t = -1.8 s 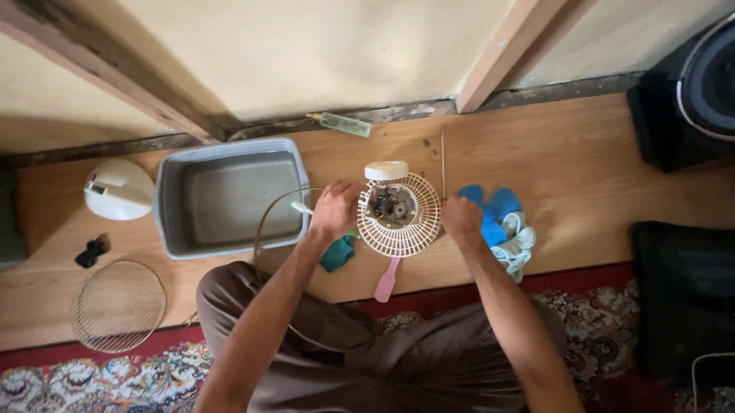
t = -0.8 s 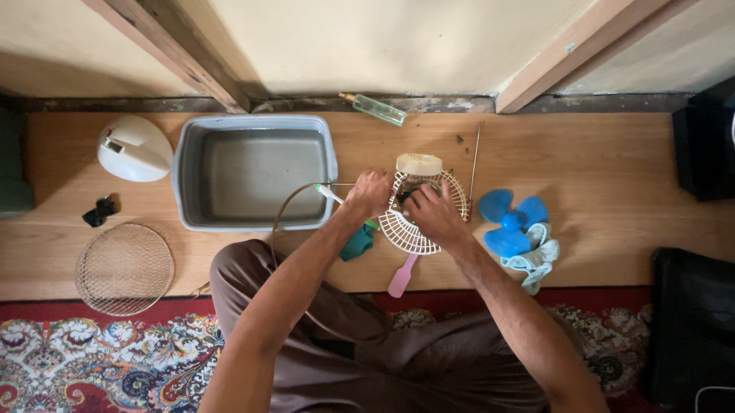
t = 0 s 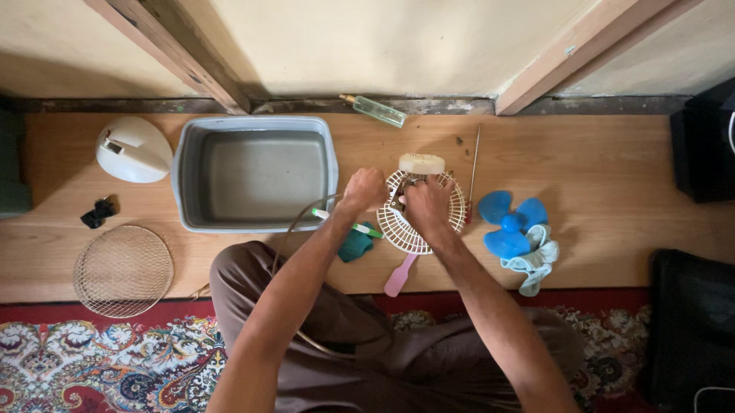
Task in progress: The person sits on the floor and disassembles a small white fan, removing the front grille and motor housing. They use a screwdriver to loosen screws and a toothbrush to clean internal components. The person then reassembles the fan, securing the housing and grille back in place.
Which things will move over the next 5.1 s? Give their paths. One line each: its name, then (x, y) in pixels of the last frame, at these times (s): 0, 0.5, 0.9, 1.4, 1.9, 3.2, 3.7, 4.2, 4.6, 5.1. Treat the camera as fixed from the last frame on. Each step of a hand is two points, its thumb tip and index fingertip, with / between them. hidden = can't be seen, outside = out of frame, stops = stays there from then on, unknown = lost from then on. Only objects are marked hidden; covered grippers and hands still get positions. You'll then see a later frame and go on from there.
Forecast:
left hand: (382, 186)/(378, 191) (385, 194)/(385, 188) (388, 195)/(386, 187) (387, 189)/(387, 184) (385, 193)/(386, 186) (381, 190)/(379, 184) (395, 190)/(404, 182) (401, 206)/(412, 199) (411, 169)/(406, 152) (424, 193)/(416, 157)
right hand: (403, 201)/(411, 199) (412, 204)/(406, 193) (407, 202)/(408, 199) (408, 198)/(409, 196) (409, 203)/(412, 194) (424, 185)/(421, 182) (427, 177)/(433, 154) (430, 186)/(434, 162) (424, 187)/(435, 167) (432, 197)/(428, 175)

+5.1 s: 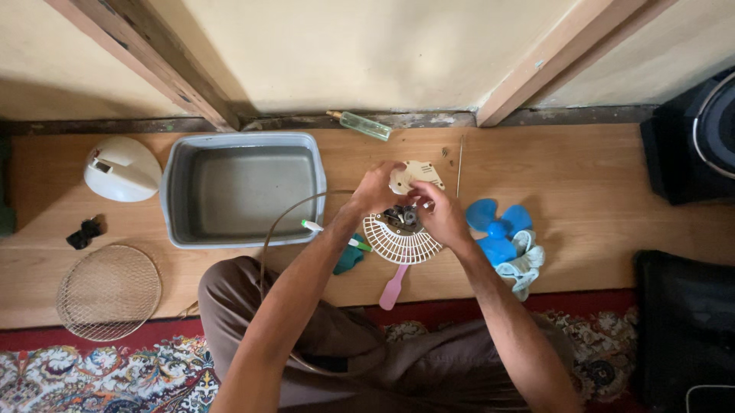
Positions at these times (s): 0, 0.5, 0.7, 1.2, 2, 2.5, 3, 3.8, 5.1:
cream plastic motor cover: (416, 178) (416, 180) (416, 181) (406, 193) (404, 201) (401, 204) stops
left hand: (411, 202)/(403, 167) (413, 200)/(406, 172) (408, 181)/(394, 158) (398, 212)/(383, 198) (393, 220)/(376, 209) (371, 215)/(382, 190) (378, 219)/(378, 207) (375, 230)/(379, 214) (378, 215)/(380, 197)
right hand: (419, 205)/(415, 184) (431, 183)/(435, 176) (432, 183)/(433, 168) (408, 201)/(422, 171) (408, 235)/(408, 175) (408, 238)/(405, 178) (411, 235)/(410, 175) (408, 234)/(404, 176) (410, 238)/(396, 177)

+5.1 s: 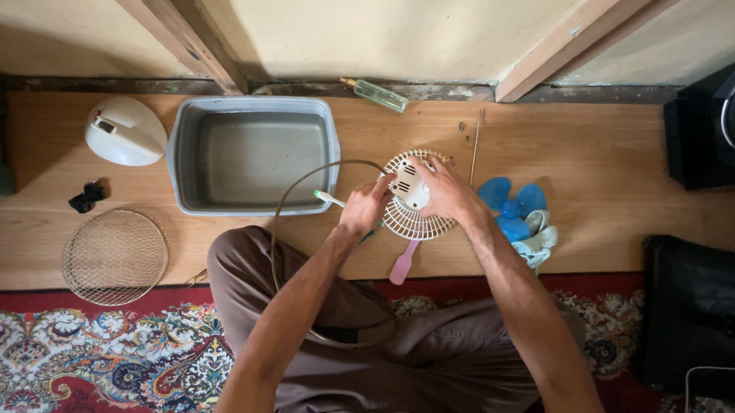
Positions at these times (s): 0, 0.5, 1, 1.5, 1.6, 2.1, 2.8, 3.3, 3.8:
cream plastic motor cover: (413, 185) (415, 187) (419, 192) (421, 189) (421, 189) (422, 190) (422, 188) (426, 190) (429, 187)
left hand: (391, 195)/(394, 176) (393, 197)/(402, 181) (399, 191)/(425, 154) (396, 184)/(409, 166) (399, 184)/(410, 166) (396, 189)/(412, 167) (392, 193)/(405, 162) (431, 224)/(402, 159) (439, 217)/(418, 157)
right hand: (423, 219)/(412, 155) (427, 218)/(416, 160) (430, 215)/(424, 150) (445, 182)/(442, 179) (444, 183)/(443, 181) (440, 182)/(443, 182) stops

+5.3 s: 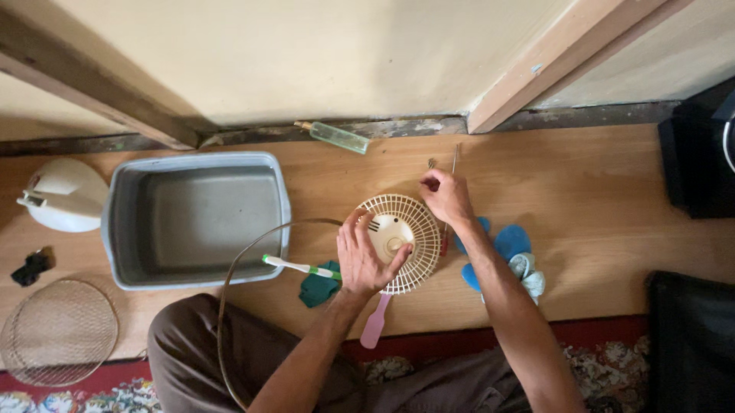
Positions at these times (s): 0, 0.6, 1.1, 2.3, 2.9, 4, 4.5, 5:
long red-handled screwdriver: (452, 170) (452, 170) (452, 170) (452, 170) (452, 170) (452, 170) (447, 192) (440, 187)
left hand: (409, 246)/(368, 214) (408, 253)/(355, 223) (406, 252)/(355, 223) (397, 274)/(376, 232) (405, 264)/(368, 230) (403, 261)/(370, 228) (400, 258)/(380, 233) (399, 257)/(390, 233)
right hand: (421, 185)/(421, 178) (380, 220)/(373, 210) (373, 225)/(370, 216) (412, 238)/(407, 228) (412, 255)/(407, 246) (418, 251)/(414, 240) (443, 207)/(446, 205) (442, 200)/(443, 203)

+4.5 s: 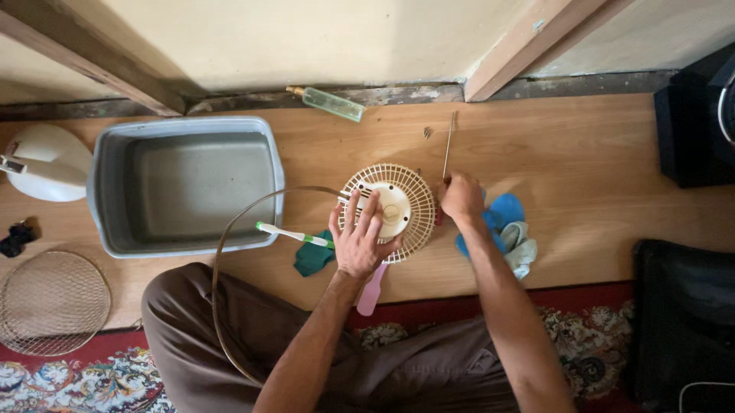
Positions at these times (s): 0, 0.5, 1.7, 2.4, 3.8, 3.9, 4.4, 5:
cream plastic motor cover: (385, 209) (382, 210) (384, 205) (381, 203) (375, 199) (373, 199) (372, 195) (375, 202)
long red-handled screwdriver: (446, 168) (438, 164) (481, 198) (461, 198) (413, 195) (412, 196) (413, 192) (422, 212)
left hand: (400, 232)/(380, 206) (398, 231)/(390, 206) (390, 214)/(388, 203) (384, 217)/(402, 201) (388, 219)/(392, 197) (392, 217)/(395, 192) (397, 213)/(397, 188) (402, 210)/(396, 203)
right hand: (441, 183)/(444, 181) (440, 177)/(441, 180) (471, 212)/(463, 209) (446, 216)/(445, 208) (409, 215)/(419, 214) (407, 216)/(417, 218) (406, 216)/(417, 215) (426, 214)/(432, 196)

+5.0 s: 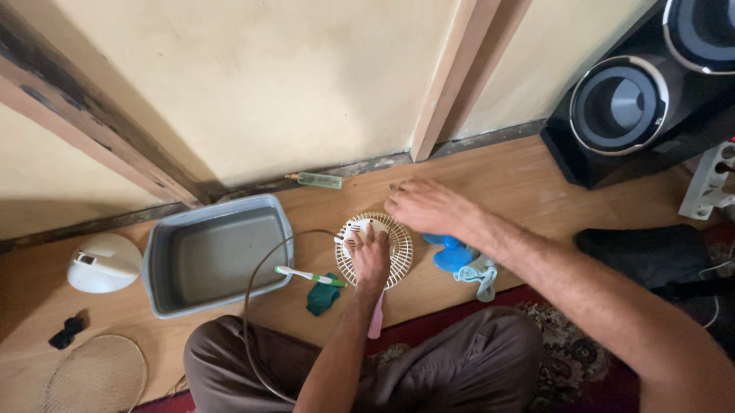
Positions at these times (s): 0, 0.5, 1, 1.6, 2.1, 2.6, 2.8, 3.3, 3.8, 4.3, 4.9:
long red-handled screwdriver: (394, 218) hidden hidden hidden hidden (387, 212) (384, 210) (376, 214) (382, 212) (385, 211) hidden
right hand: (396, 216)/(398, 205) (394, 218)/(390, 209) (381, 218)/(397, 206) (390, 219)/(393, 209) (379, 215)/(392, 207) (396, 213)/(397, 211) (408, 207)/(404, 210) (383, 224)/(381, 218) (390, 213)/(391, 198) (393, 220)/(396, 210) (377, 227)/(377, 210)

